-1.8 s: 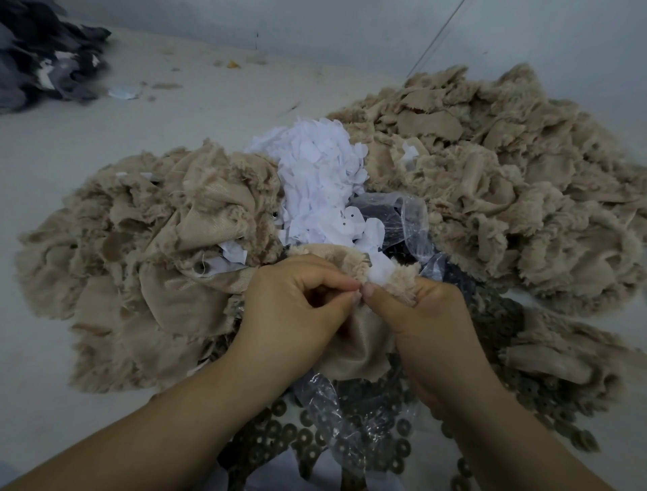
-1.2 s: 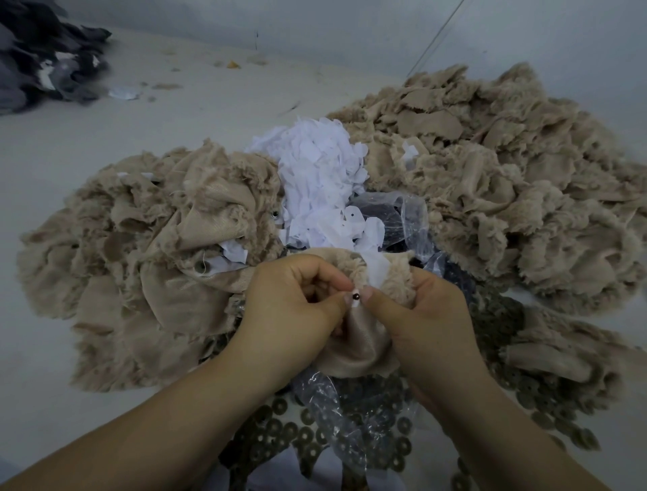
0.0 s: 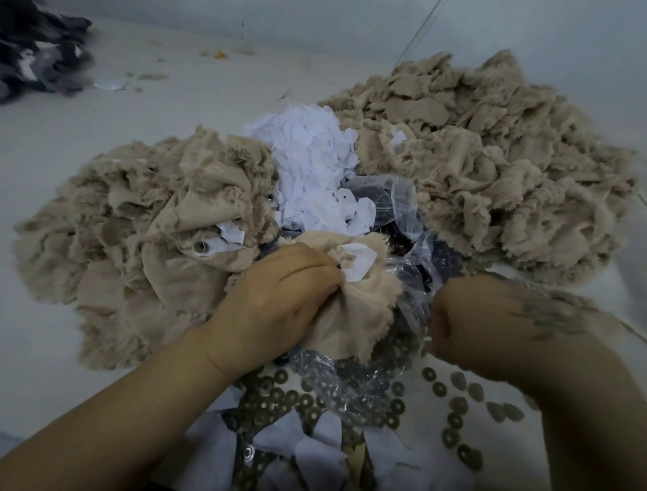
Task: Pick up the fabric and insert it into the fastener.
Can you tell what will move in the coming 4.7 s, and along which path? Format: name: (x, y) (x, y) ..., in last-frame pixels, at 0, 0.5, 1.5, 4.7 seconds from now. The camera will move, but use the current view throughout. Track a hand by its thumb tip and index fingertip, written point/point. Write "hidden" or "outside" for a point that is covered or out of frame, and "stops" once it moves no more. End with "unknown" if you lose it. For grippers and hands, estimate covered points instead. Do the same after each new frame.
right hand: (432, 335)/(446, 335) (421, 362)/(436, 356) (350, 289)/(352, 277) (409, 349)/(410, 347)

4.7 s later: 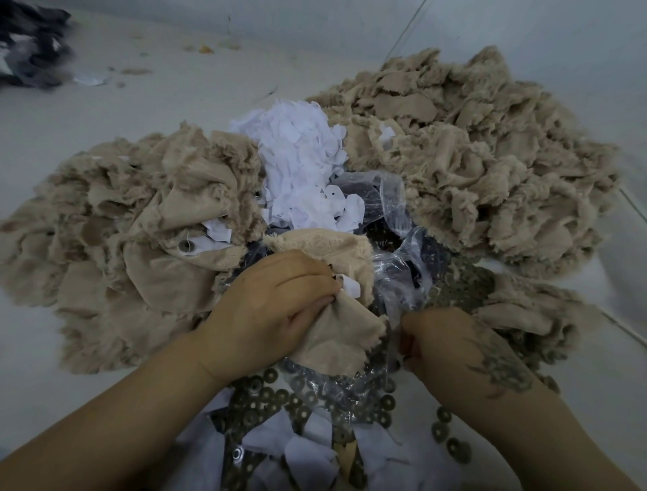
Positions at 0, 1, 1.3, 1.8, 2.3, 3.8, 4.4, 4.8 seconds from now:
beige plush fabric piece with white patches: (334, 304) (333, 308) (332, 309) (331, 311) (327, 314) (334, 318) (327, 308) (329, 308)
small olive plastic washer: hidden hidden hidden hidden (380, 385) (339, 276) (340, 272) (340, 268)
left hand: (329, 287)/(333, 278) (330, 291)/(334, 281) (328, 292)/(332, 283) (327, 295)/(332, 283) (326, 299)/(331, 287) (334, 293)/(334, 283) (328, 280)/(332, 259) (326, 274)/(322, 268)
right hand: (399, 345)/(400, 343) (382, 387)/(385, 371) (380, 388)/(380, 376) (379, 368)/(373, 349) (372, 392)/(378, 381) (342, 268)/(338, 258) (336, 283)/(338, 262) (338, 283)/(339, 265)

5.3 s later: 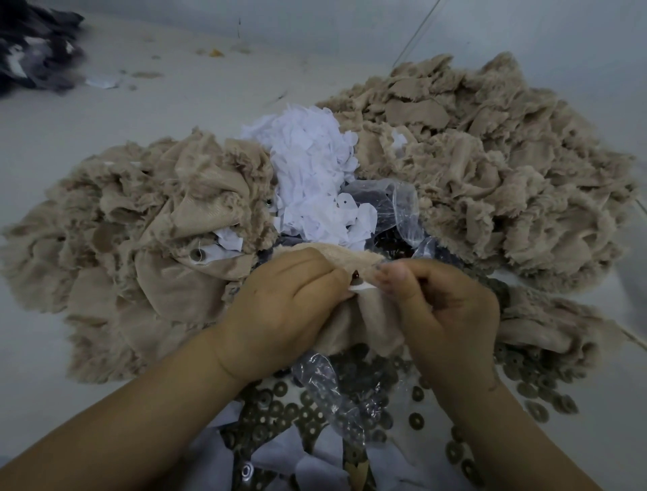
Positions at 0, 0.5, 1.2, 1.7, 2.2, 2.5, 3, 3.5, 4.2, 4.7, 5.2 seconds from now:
beige plush fabric piece with white patches: (354, 302) (323, 293) (324, 266) (350, 275) (345, 294) (321, 289) (244, 218) (228, 226) (212, 246) stops
beige plush fabric piece: (551, 326) (551, 326) (551, 326) (551, 326) (551, 326) (551, 326) (549, 286) (513, 274) (354, 270) (356, 261) (348, 269)
small olive plastic washer: (356, 277) (318, 282) (298, 279) hidden hidden hidden hidden hidden hidden hidden hidden
left hand: (341, 277)/(345, 267) (299, 253)/(317, 254) (279, 248)/(304, 256) (353, 273)/(347, 274) (352, 288)/(359, 279) (310, 274)/(319, 267) (241, 272)/(250, 250) (272, 264)/(278, 267) (326, 238)/(340, 221) (354, 246)/(329, 209) (343, 245)/(332, 202)
right hand: (392, 262)/(380, 267) (356, 274)/(333, 274) (345, 251)/(316, 245) (356, 267)/(338, 255) (349, 278)/(328, 252) (359, 272)/(358, 269) (500, 293)/(501, 272) (529, 258)/(515, 255) (370, 255)/(369, 227) (354, 250)/(366, 246) (365, 228)/(373, 233)

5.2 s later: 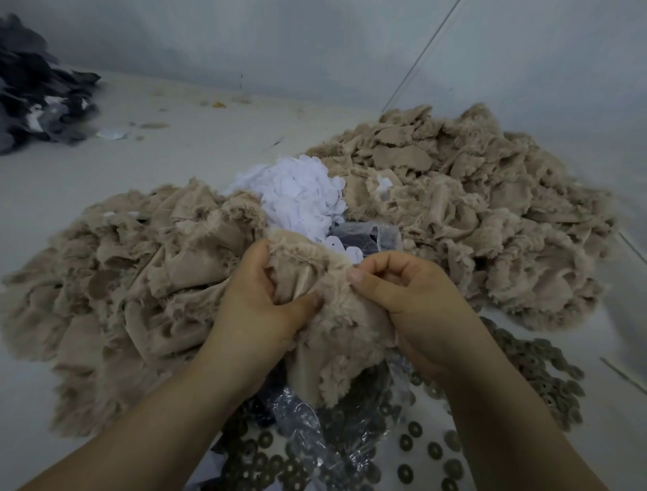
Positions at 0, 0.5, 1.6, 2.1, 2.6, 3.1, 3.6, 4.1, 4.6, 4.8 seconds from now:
beige plush fabric piece: (329, 316) (312, 319) (325, 340) (327, 340) (335, 339) (335, 339) (349, 325) (344, 333) (335, 352) (343, 332)
left hand: (325, 292)/(314, 251) (299, 273)/(289, 247) (326, 285)/(312, 309) (310, 284)/(302, 308) (309, 299)/(337, 272) (315, 282)/(325, 287) (304, 274)/(308, 290) (315, 290)/(339, 276) (297, 275)/(298, 293) (308, 286)/(300, 310)
right hand: (344, 276)/(352, 280) (345, 288)/(333, 295) (348, 270)/(326, 279) (353, 263)/(329, 272) (343, 278)/(323, 281) (328, 292)/(320, 291) (352, 260)/(346, 287) (341, 278)/(345, 299) (318, 309)/(315, 314) (347, 277)/(327, 274)

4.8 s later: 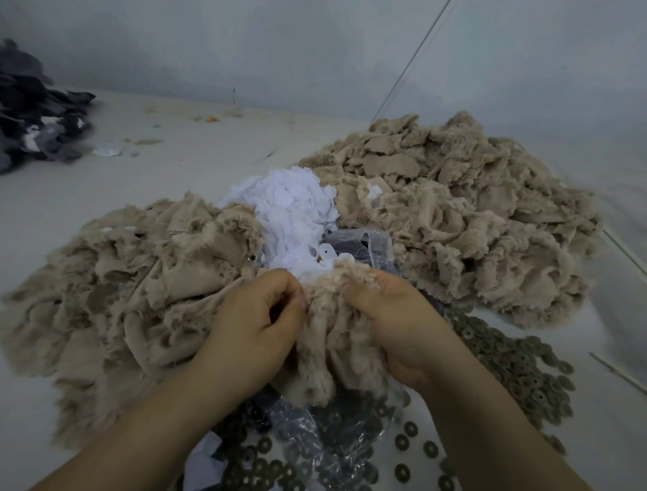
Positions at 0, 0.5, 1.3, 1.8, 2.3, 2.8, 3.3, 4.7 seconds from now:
beige plush fabric piece: (334, 334) (330, 344) (332, 346) (330, 346) (328, 343) (339, 361) (343, 319) (327, 310)
left hand: (302, 293)/(294, 316) (310, 283)/(294, 315) (331, 293)/(308, 308) (305, 285)/(289, 316) (302, 282)/(297, 313) (306, 319)/(329, 296) (322, 284)/(297, 309) (309, 271)/(306, 295)
right hand: (339, 282)/(319, 281) (323, 292)/(310, 290) (333, 271)/(310, 297) (319, 294)/(304, 297) (305, 304)/(295, 299) (337, 280)/(314, 297) (365, 238)/(309, 279) (317, 289)/(308, 286)

